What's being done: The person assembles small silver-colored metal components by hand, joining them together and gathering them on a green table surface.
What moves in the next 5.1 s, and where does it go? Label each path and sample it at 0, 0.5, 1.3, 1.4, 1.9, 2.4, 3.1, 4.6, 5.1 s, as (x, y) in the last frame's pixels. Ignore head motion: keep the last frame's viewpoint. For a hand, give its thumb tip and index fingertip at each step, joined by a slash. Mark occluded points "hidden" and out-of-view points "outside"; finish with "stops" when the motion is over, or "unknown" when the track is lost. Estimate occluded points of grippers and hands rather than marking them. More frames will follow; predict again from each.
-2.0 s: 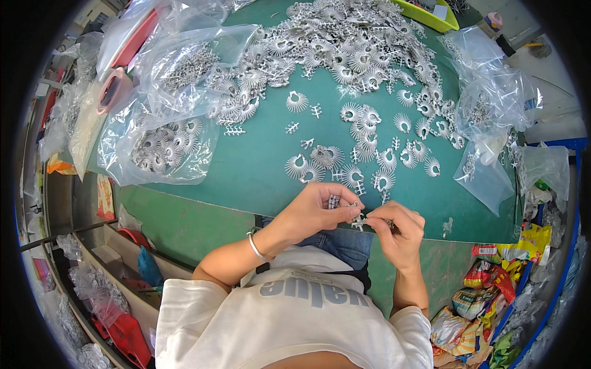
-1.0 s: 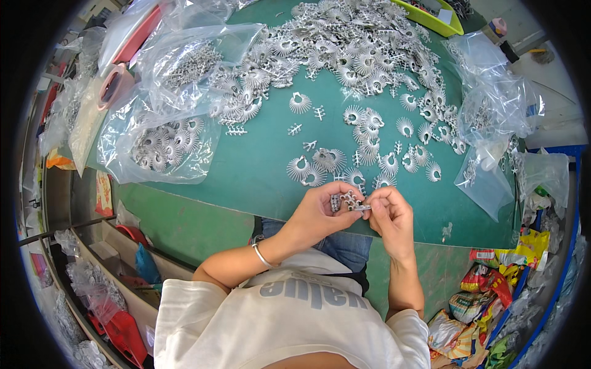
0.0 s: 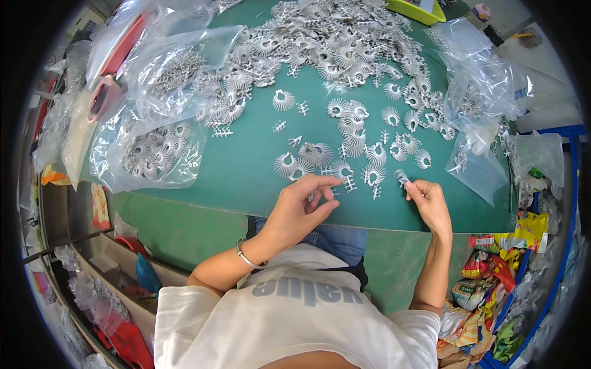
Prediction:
bunch of small silver fishbone pieces: hidden hidden hidden hidden (328, 202) (333, 206) (345, 205) hidden hidden
silver fishbone piece: (403, 179) (438, 178) (407, 165) (407, 165) hidden hidden hidden hidden hidden
left hand: (329, 207)/(338, 186) (335, 208)/(344, 191) (336, 209)/(346, 196) (337, 210)/(347, 196) (321, 168)/(355, 178) (331, 176)/(362, 185) (348, 186)/(365, 184) (333, 186)/(344, 187) (348, 187)/(361, 189)
right hand: (410, 190)/(412, 205) (427, 177)/(428, 194) (411, 170)/(424, 177) (403, 167)/(419, 166) (381, 191)/(392, 187) (367, 197)/(373, 194) (407, 181)/(401, 170) (443, 111)/(442, 97) (456, 95)/(457, 96)

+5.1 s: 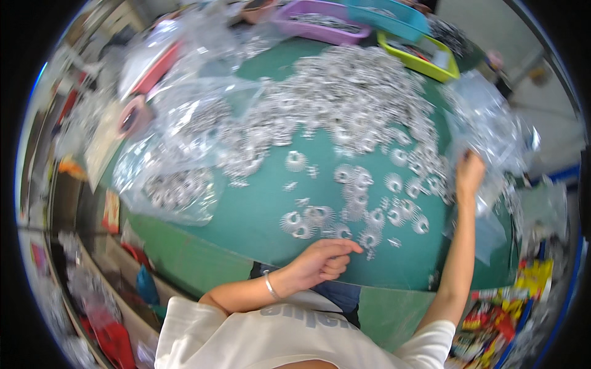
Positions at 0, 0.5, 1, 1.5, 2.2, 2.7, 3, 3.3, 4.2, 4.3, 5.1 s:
small clear plastic bag: (487, 231) (487, 231) (487, 231) (487, 231) (487, 231) (487, 231) (487, 231) (487, 231) (463, 226) (463, 228) (488, 229)
bunch of small silver fishbone pieces: hidden hidden hidden hidden hidden (280, 215) (331, 259) (323, 253) (331, 261) stops
left hand: (347, 247)/(358, 251) (325, 245)/(337, 245) (295, 242)/(305, 243) (295, 199)/(294, 182) (299, 200)/(302, 193) (296, 218)/(293, 214) (344, 266)/(346, 258) (340, 262)/(344, 254) (344, 268)/(349, 261) stops
right hand: (463, 155)/(465, 156) (307, 161)/(304, 158) (243, 112)/(249, 97) (354, 219)/(351, 201) (374, 211)/(370, 208) (378, 250)/(383, 242) (357, 263)/(359, 262) (487, 255)/(479, 256) (481, 241)/(483, 249) (483, 240)/(480, 248) (497, 214)/(501, 224)

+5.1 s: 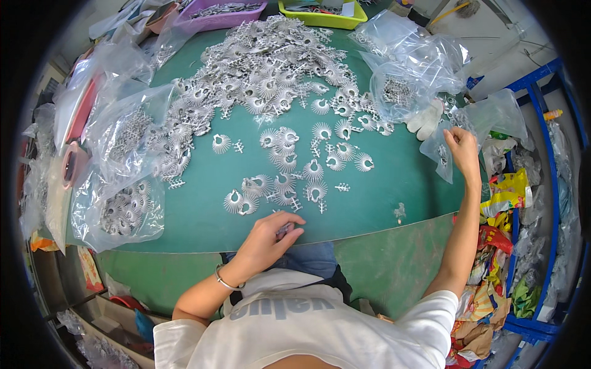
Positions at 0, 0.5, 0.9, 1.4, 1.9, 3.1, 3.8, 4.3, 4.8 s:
small clear plastic bag: (440, 150) (427, 155) stops
bunch of small silver fishbone pieces: (284, 230) (289, 212) (292, 197) (297, 178) hidden hidden (253, 219) hidden hidden
bunch of silver fishbone pieces: hidden hidden (363, 158) (352, 159) (340, 161) (339, 207) (325, 194) (328, 193) (337, 172)
left hand: (299, 233)/(302, 225) (299, 210)/(303, 205) (313, 146)/(310, 137) (305, 162)/(312, 162) (275, 179)/(285, 178) (284, 228)/(278, 213) (273, 214)/(275, 216) (272, 204)/(271, 193) (268, 202)/(269, 190)
right hand: (444, 133)/(452, 141) (335, 155)/(340, 144) (350, 159)/(351, 159) (342, 194)/(347, 181) (323, 161)/(328, 153) (321, 215)/(330, 205) (311, 192)/(315, 181) (316, 194)/(321, 184) (318, 177)/(319, 171)

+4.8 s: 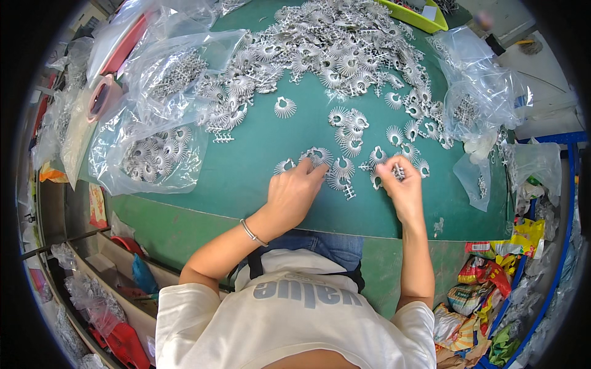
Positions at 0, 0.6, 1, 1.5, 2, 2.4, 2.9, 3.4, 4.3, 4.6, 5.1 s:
bunch of small silver fishbone pieces: hidden (315, 178) (311, 176) (307, 173) (314, 187) (365, 180) hidden hidden hidden hidden hidden
bunch of silver fishbone pieces: (398, 172) (397, 179) (367, 197) (350, 190) (365, 186) (367, 182) hidden hidden hidden hidden hidden
left hand: (320, 182)/(325, 170) (323, 179)/(322, 162) (311, 183)/(313, 167) (313, 170)/(315, 164) (324, 172)/(334, 164) (355, 181)/(358, 140) (388, 195)/(408, 174) (345, 181)/(358, 170) (352, 53)/(339, 22) (346, 78)/(345, 61) (349, 100)/(347, 67)
right hand: (379, 170)/(380, 165) (395, 158)/(389, 155) (350, 196)/(359, 187) (334, 183)/(336, 173) (368, 160)/(359, 156) (391, 168)/(375, 149) (386, 168)/(375, 157) (491, 107)/(478, 101) (390, 54)/(411, 40) (384, 62)/(392, 52) (405, 94)/(416, 80)

